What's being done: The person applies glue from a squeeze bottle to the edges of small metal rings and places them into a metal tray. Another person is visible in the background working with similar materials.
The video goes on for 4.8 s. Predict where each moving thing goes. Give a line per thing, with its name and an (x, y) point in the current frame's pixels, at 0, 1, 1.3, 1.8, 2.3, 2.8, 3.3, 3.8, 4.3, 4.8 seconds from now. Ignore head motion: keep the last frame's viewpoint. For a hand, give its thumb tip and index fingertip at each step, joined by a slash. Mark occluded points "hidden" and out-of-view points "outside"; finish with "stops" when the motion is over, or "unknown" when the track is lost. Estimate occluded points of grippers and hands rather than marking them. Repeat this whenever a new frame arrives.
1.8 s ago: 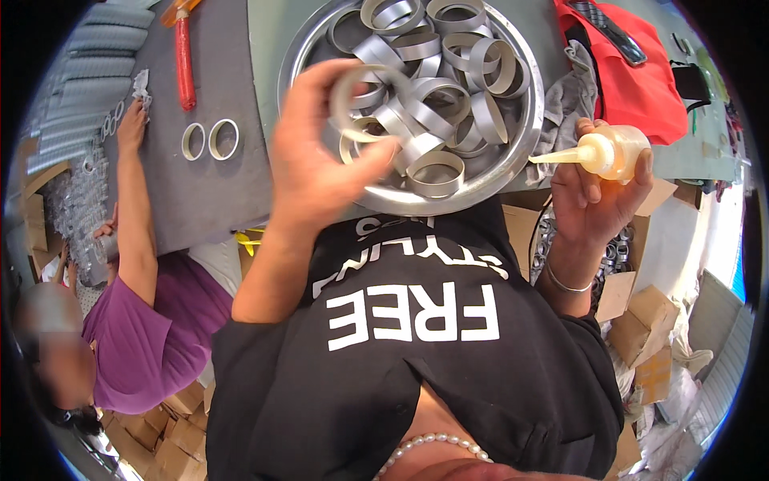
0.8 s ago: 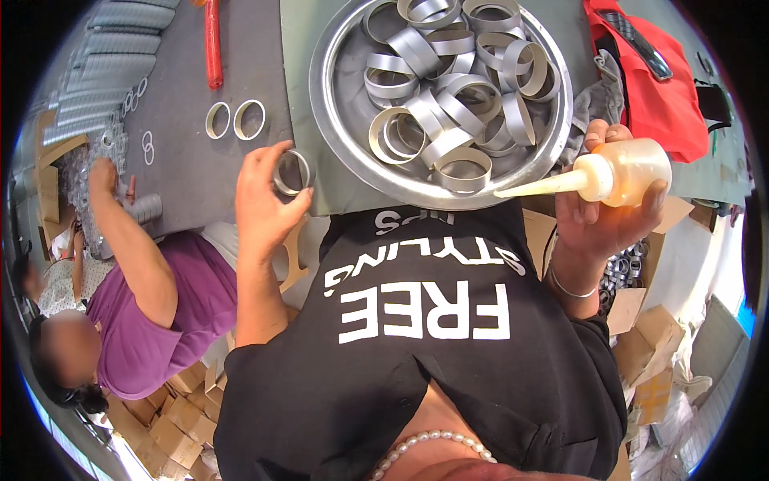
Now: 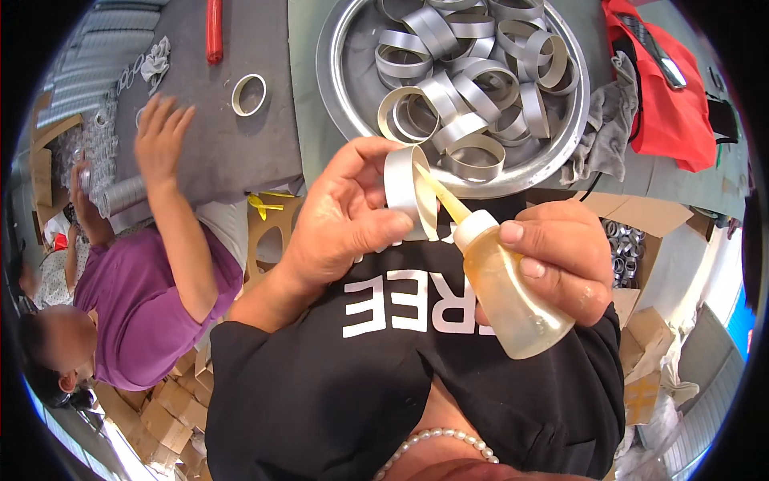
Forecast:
glue squeeze bottle: (508, 284) (572, 163) (595, 139) (626, 157) (616, 141) (637, 147) (633, 162) (582, 287) (514, 286) (569, 261)
silver metal ring: (411, 192) (427, 227) (339, 165) (200, 159) (200, 159) (200, 159) (200, 159) hidden hidden hidden
silver metal ring: hidden hidden hidden hidden (252, 148) (275, 85) (285, 146) (372, 186) (423, 198) (440, 225)
left hand: (402, 212)/(408, 148) (433, 223)/(451, 215) (358, 190)/(320, 125) (413, 140)/(406, 82) (236, 184)/(264, 111) (272, 112)/(289, 51) (295, 169)/(278, 119) (306, 162)/(390, 163) (385, 168)/(441, 179) (444, 250)/(454, 176)
right hand: (491, 281)/(533, 259) (613, 144)/(548, 123) (637, 133)/(576, 108) (667, 160)/(614, 121) (660, 145)/(602, 110) (679, 157)/(620, 108) (684, 181)/(624, 115) (552, 344)/(625, 244) (484, 301)/(542, 270) (553, 315)/(585, 210)

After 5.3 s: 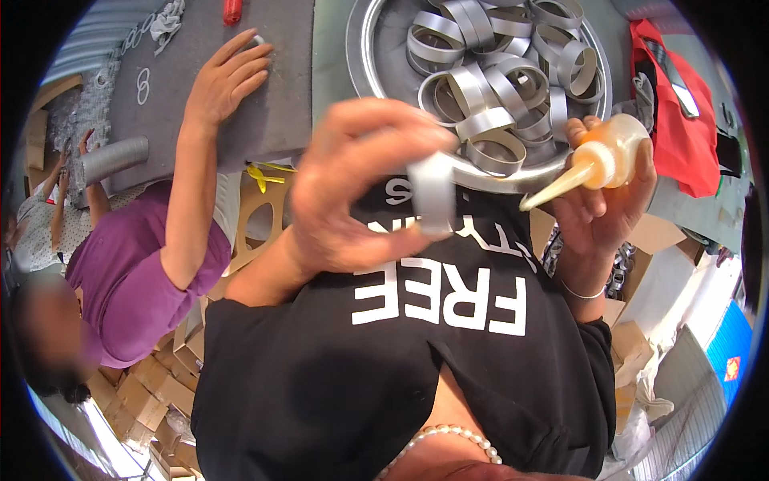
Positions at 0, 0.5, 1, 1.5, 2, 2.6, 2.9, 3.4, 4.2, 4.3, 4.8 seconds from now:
glue squeeze bottle: (608, 155) (641, 164) (642, 177) (643, 178) (571, 288) (578, 278) (607, 254) (596, 152) (641, 172) (647, 189) (553, 260)
silver metal ring: (433, 192) (235, 73) (235, 73) (235, 73) (235, 73) (235, 73) (235, 73) (235, 73) (235, 73) (235, 73) hidden
silver metal ring: hidden hidden (480, 58) (440, 47) (471, 162) (484, 172) (498, 183) (494, 184) (232, 37) stops
silver metal ring: hidden hidden hidden hidden (433, 13) (433, 13) (433, 13) (433, 13) (424, 16) (428, 39) (465, 152)
left hand: (421, 203)/(424, 130) (413, 109)/(442, 68) (463, 70)/(463, 54) (456, 82)/(431, 17) (447, 125)/(479, 148) (475, 230)/(487, 117) (474, 195)/(509, 163) (470, 196)/(499, 161) (443, 40)/outside (443, 51)/(431, 20) (425, 84)/(477, 144)
right hand: (654, 155)/(596, 126) (680, 177)/(631, 130) (678, 189)/(643, 145) (681, 200)/(647, 152) (517, 322)/(615, 280) (528, 317)/(612, 258) (572, 286)/(636, 211) (634, 143)/(578, 118) (679, 199)/(641, 136) (676, 240)/(654, 155) (500, 286)/(592, 250)

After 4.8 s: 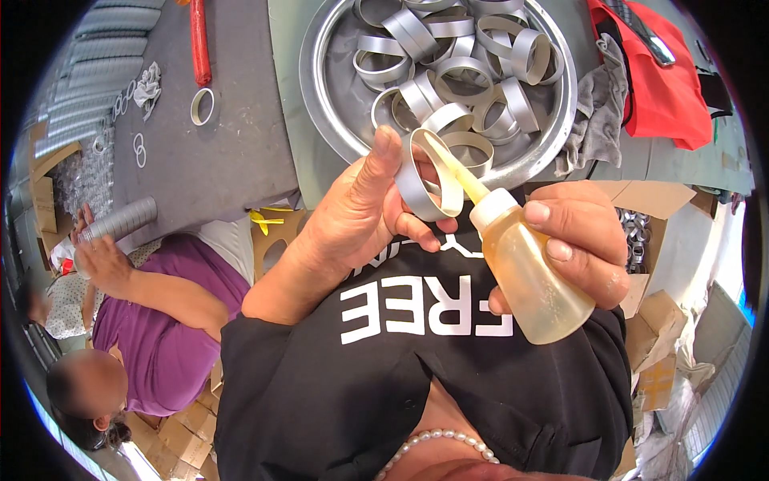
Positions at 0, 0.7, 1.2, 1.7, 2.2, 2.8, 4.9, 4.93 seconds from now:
glue squeeze bottle: (529, 267) (564, 259) (606, 183) (617, 143) (624, 154) (559, 284) (624, 152) (626, 152)
silver metal ring: (429, 174) (445, 190) (472, 204) (242, 95) (227, 71) stops
silver metal ring: (381, 58) (381, 58) (381, 58) (381, 58) (402, 58) (442, 178) (293, 106) (293, 106)
silver metal ring: hidden hidden hidden hidden hidden (403, 69) (386, 74) (384, 73)
left hand: (371, 123)/(448, 160) (454, 248)/(446, 146) (463, 221)/(483, 213) (292, 97)/(232, 69) (410, 84)/(374, 34) (383, 133)/(456, 158) (403, 84)/(376, 39) (401, 84)/(373, 40)
right hand: (484, 299)/(563, 253) (522, 297)/(593, 223) (643, 194)/(589, 139) (654, 138)/(605, 111) (664, 153)/(614, 121) (517, 321)/(602, 266) (670, 156)/(613, 112) (672, 159)/(614, 114)

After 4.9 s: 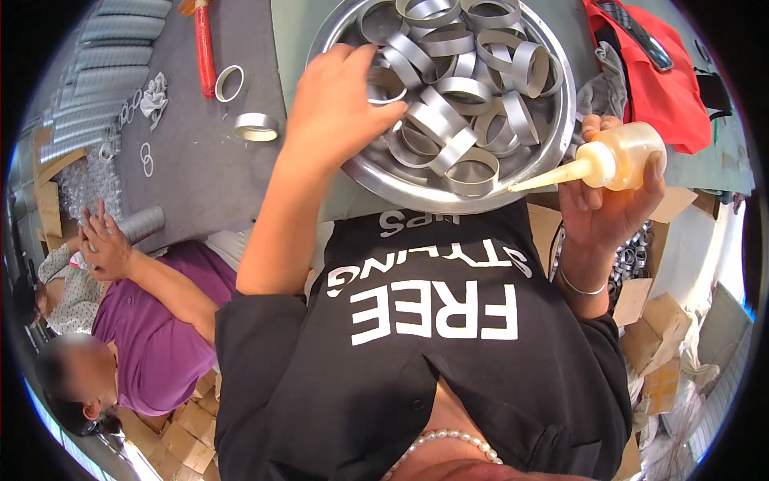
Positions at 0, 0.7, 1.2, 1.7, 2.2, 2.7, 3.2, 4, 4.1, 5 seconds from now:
glue squeeze bottle: (618, 156) (565, 275) (536, 277) (566, 237) (578, 125) (598, 138) (614, 192) (532, 260) (544, 262) (622, 161)
silver metal ring: (382, 85) (432, 178) (433, 184) (430, 185) (321, 122) (230, 106) stops
silver metal ring: hidden hidden hidden hidden (434, 141) (438, 144) (405, 148) (417, 171) (420, 173) (307, 116)
left hand: (398, 97)/(370, 53) (372, 132)/(451, 159) (434, 223)/(432, 132) (439, 211)/(449, 169) (346, 148)/(317, 92) (411, 154)/(399, 101) (401, 185)/(414, 102) (414, 192)/(421, 127) (431, 224)/(413, 124) (328, 152)/(302, 97)
right hand: (664, 160)/(605, 119) (523, 322)/(603, 247) (498, 293)/(563, 252) (542, 281)/(581, 183) (616, 116)/(558, 97) (641, 133)/(589, 104) (658, 239)/(622, 136) (493, 288)/(559, 231) (505, 302)/(573, 233) (661, 157)/(604, 128)

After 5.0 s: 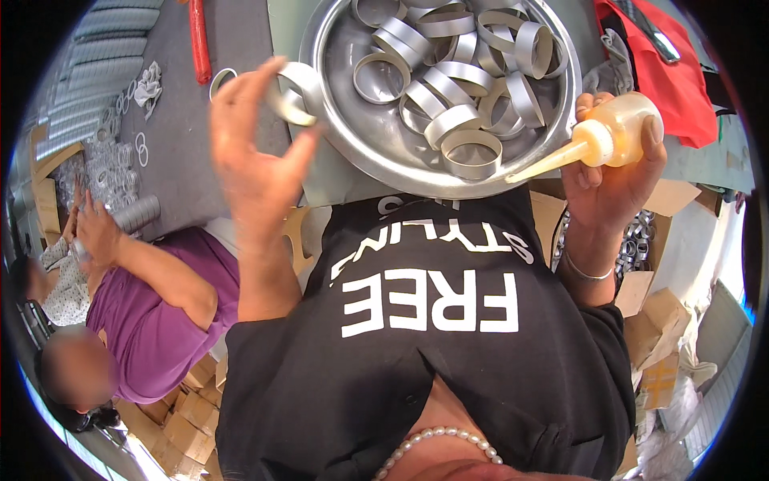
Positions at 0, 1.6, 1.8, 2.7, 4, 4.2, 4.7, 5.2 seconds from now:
glue squeeze bottle: (615, 131) (616, 126) (622, 131) (616, 207) (589, 177) (586, 136) (589, 106) (592, 115)
silver metal ring: (296, 93) (210, 121) (210, 121) (210, 121) hidden hidden hidden hidden
silver metal ring: (471, 154) hidden (452, 140) (430, 120) (462, 169) (463, 172) (214, 105) (214, 105)
silver metal ring: hidden hidden hidden hidden (380, 82) (380, 82) (380, 82) (360, 124)
left hand: (316, 127)/(289, 72) (440, 119)/(475, 108) (445, 123)/(472, 114) (388, 88)/(435, 91) (446, 184)/(464, 142) (445, 183)/(456, 143) (352, 119)/(308, 74) (390, 164)/(372, 99)
right hand: (655, 126)/(595, 99) (660, 127)/(608, 91) (663, 136)/(615, 98) (618, 274)/(652, 160) (601, 207)/(596, 119) (629, 125)/(571, 83) (631, 99)/(574, 76) (636, 111)/(580, 82)

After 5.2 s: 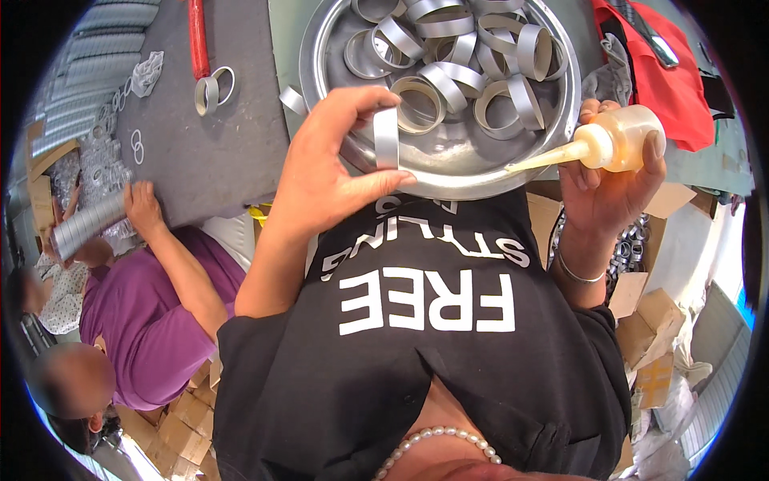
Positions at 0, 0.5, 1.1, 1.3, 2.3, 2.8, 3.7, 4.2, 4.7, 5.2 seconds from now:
glue squeeze bottle: (616, 139) (657, 243) (558, 298) (548, 281) (595, 130) (626, 144) (546, 282) (549, 271) (579, 212) (604, 127)
silver metal ring: (386, 138) (468, 231) (470, 224) (441, 196) (282, 103) (217, 99) (217, 99) (217, 99) hidden hidden
silver metal ring: (416, 103) (416, 103) (416, 103) (416, 103) (416, 103) (416, 105) (417, 182) (426, 191) (459, 197) (233, 103)
left hand: (408, 176)/(392, 105) (453, 245)/(437, 158) (435, 198)/(470, 188) (439, 218)/(436, 146) (322, 135)/(276, 84) (431, 135)/(411, 76) (366, 141)/(434, 170) (435, 248)/(422, 139) (427, 219)/(461, 207) (288, 128)/(247, 81)
right hand: (660, 140)/(608, 105) (684, 273)/(670, 196) (519, 324)/(589, 285) (508, 304)/(575, 263) (635, 119)/(578, 100) (669, 144)/(612, 103) (504, 318)/(580, 253) (510, 306)/(573, 237) (593, 250)/(584, 155) (644, 119)/(581, 92)

